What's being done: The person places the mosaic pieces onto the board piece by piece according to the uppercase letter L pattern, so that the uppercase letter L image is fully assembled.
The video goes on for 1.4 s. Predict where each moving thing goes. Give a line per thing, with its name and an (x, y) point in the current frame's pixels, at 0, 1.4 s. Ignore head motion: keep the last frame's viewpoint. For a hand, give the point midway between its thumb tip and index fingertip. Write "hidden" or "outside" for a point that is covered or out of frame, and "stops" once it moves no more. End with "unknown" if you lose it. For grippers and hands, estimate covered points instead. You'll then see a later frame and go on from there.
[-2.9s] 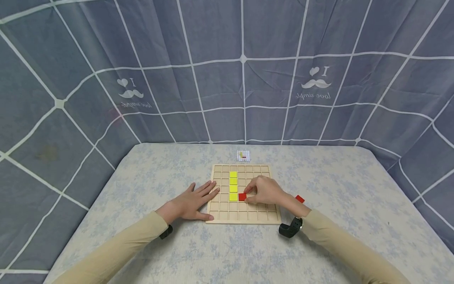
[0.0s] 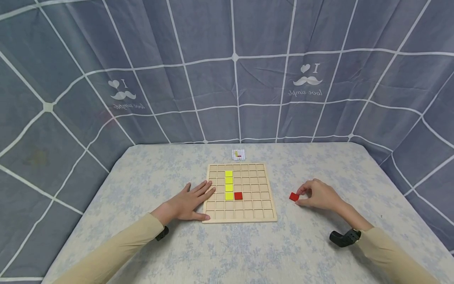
red square tile: (294, 197) (254, 190)
right hand: (295, 200) (255, 192)

